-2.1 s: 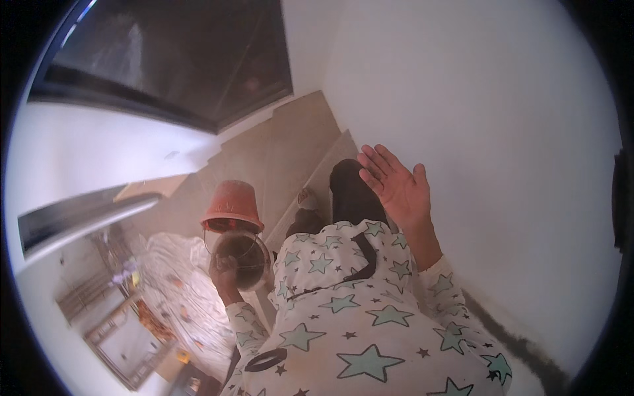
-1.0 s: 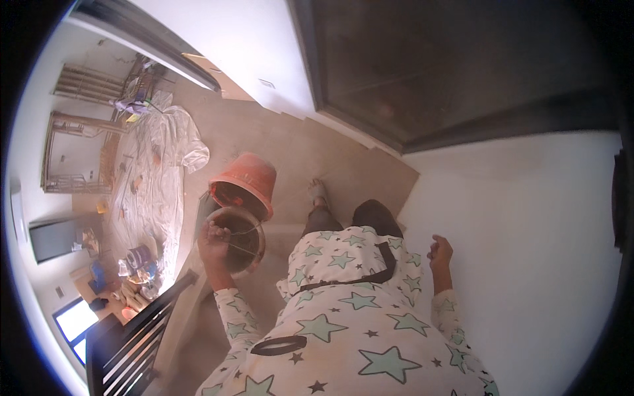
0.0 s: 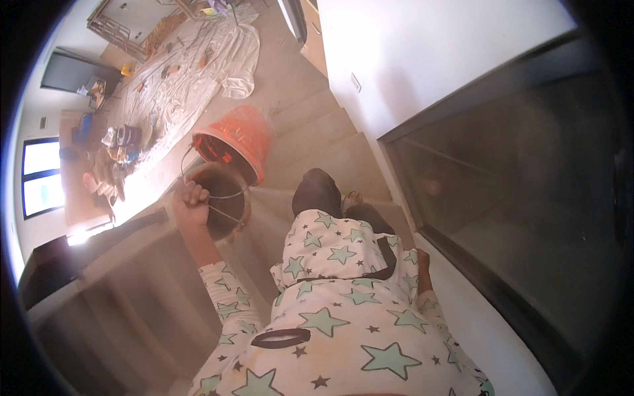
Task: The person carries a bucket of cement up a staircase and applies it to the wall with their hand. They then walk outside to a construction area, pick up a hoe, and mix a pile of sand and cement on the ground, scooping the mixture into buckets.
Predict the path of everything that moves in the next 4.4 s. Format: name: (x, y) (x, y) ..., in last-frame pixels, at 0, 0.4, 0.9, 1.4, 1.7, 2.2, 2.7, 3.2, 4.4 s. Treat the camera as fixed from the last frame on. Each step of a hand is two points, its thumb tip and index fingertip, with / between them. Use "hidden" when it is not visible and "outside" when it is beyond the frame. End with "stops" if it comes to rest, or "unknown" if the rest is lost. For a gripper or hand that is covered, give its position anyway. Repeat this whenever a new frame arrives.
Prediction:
orange plastic bucket: (234, 145) (221, 104) (213, 83) (221, 56) (232, 48) (226, 69) (207, 85) (203, 106) (187, 134)
cement-coated bucket: (217, 201) (210, 158) (192, 117) (199, 84) (214, 72) (215, 92) (203, 105) (207, 120) (196, 138)
left hand: (179, 180)/(186, 178) (167, 132)/(178, 126) (172, 101)/(184, 95) (181, 78)/(183, 71) (198, 63)/(202, 63) (200, 83)/(204, 81) (199, 97)/(200, 97) (195, 124)/(196, 123) (190, 146)/(191, 144)
right hand: (414, 250)/(411, 252) (407, 226)/(405, 224) (362, 163)/(362, 162) (356, 139)/(358, 139) (352, 123)/(354, 125) (329, 103)/(331, 104) (297, 76)/(298, 77) (288, 72)/(289, 73) (220, 75)/(221, 75)

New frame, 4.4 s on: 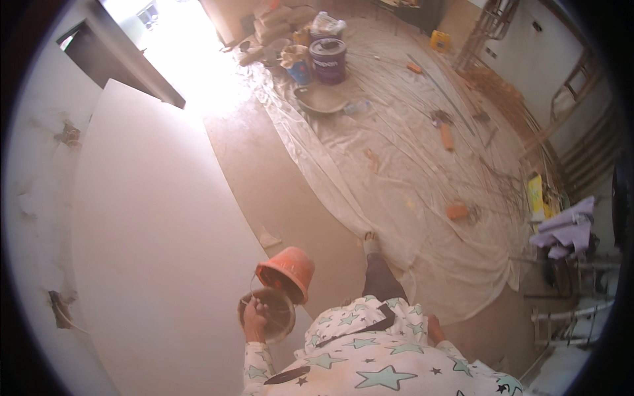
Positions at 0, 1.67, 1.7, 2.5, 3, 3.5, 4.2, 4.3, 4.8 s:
orange plastic bucket: (286, 274) (210, 153) (214, 150) (200, 112) (205, 73) (218, 67) (230, 68) stops
cement-coated bucket: (268, 315) (212, 185) (216, 181) (197, 129) (200, 87) (207, 78) (220, 76) stops
left hand: (252, 298)/(256, 301) (196, 196)/(201, 196) (197, 193)/(202, 193) (186, 137)/(187, 135) (190, 92)/(191, 91) (204, 78)/(206, 80) (220, 76)/(222, 78) stops
right hand: (419, 321)/(419, 320) (332, 120)/(334, 124) (330, 115)/(332, 118) (278, 78)/(281, 81) (280, 62)/(282, 64) (283, 57)/(283, 60) (254, 54)/(257, 58) stops

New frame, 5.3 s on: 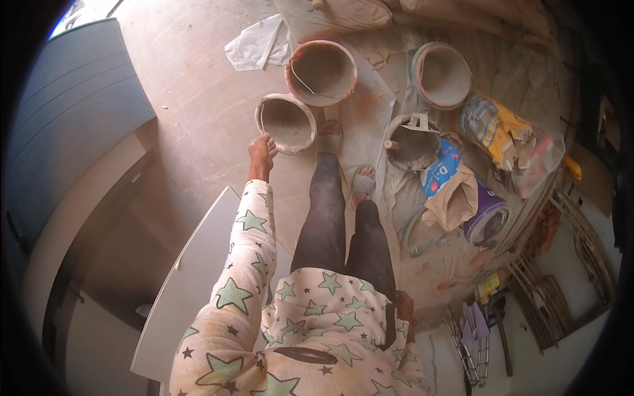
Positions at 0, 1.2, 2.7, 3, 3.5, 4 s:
left hand: (268, 135)/(269, 137) (367, 158)/(365, 159) (376, 152)/(374, 154) stops
right hand: (397, 297)/(395, 292) (412, 141)/(403, 136) (420, 128)/(415, 136) (404, 123)/(404, 122) (413, 131)/(409, 129) (408, 131)/(404, 127)

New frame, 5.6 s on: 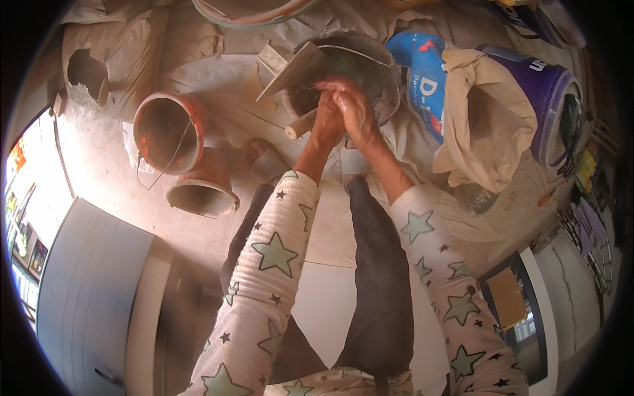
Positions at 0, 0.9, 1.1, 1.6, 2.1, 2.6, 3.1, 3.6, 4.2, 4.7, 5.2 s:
left hand: (347, 105)/(348, 96) (321, 86)/(344, 78) (332, 88)/(359, 88) (332, 89)/(336, 91) (331, 80)/(354, 76) (345, 122)/(359, 117) (342, 108)/(334, 95) (341, 235)/(338, 209) (233, 233)/(234, 232) (228, 222)/(227, 220) (222, 235)/(228, 235)
right hand: (329, 98)/(319, 86) (313, 133)/(321, 96) (344, 88)/(342, 79) (364, 72)/(354, 72) (326, 145)/(327, 95) (394, 131)/(372, 108) (382, 156)/(383, 109) (402, 145)/(366, 126) (445, 247)/(439, 233) (448, 267)/(447, 256) (430, 249)/(433, 238)

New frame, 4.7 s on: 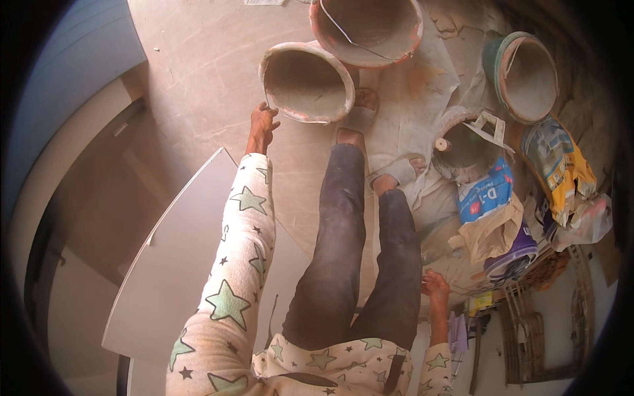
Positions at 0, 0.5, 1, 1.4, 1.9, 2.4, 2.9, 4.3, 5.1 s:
orange plastic bucket: (366, 25) (366, 25) (366, 25) (366, 25) (342, 33) (234, 91) (203, 174) (93, 106) hidden
cement-coated bucket: (307, 83) (310, 79) (280, 99) (295, 87) (291, 100) (212, 195) (219, 256) (87, 186) hidden
left hand: (276, 109)/(264, 105) (267, 116)/(271, 121) (304, 86)/(303, 80) (345, 51)/(348, 58) (266, 81)/(273, 93) (207, 171)/(216, 179) (191, 226)/(199, 234) (91, 173)/(96, 173) unknown
right hand: (430, 280)/(429, 272) (432, 261)/(431, 255) (430, 271)/(427, 265) (423, 274)/(420, 271) (422, 286)/(422, 278) (441, 290)/(437, 284) (485, 252)/(478, 249) unknown

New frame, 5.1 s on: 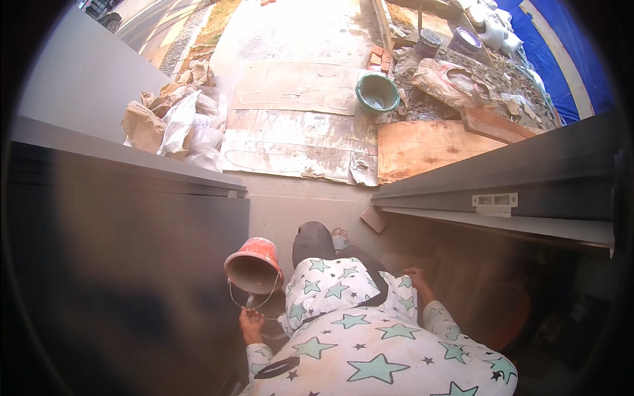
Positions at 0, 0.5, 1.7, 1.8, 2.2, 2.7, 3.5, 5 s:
orange plastic bucket: (254, 266) (251, 193) (240, 82) (240, 73) (251, 39) (271, 17) (295, 7) outside
cement-coated bucket: (271, 331) hidden (242, 118) (238, 107) (247, 65) (261, 37) (282, 17) outside
left hand: (241, 306)/(247, 310) (237, 232)/(243, 235) (217, 108)/(221, 110) (217, 97)/(220, 98) (226, 57)/(228, 59) (240, 25)/(242, 26) (274, 10)/(276, 10) outside
right hand: (404, 275)/(403, 274) (396, 238)/(396, 236) (400, 84)/(398, 86) (388, 89)/(386, 91) (372, 86)/(372, 89) (389, 44)/(388, 46) (382, 32)/(382, 35) outside/(423, 3)

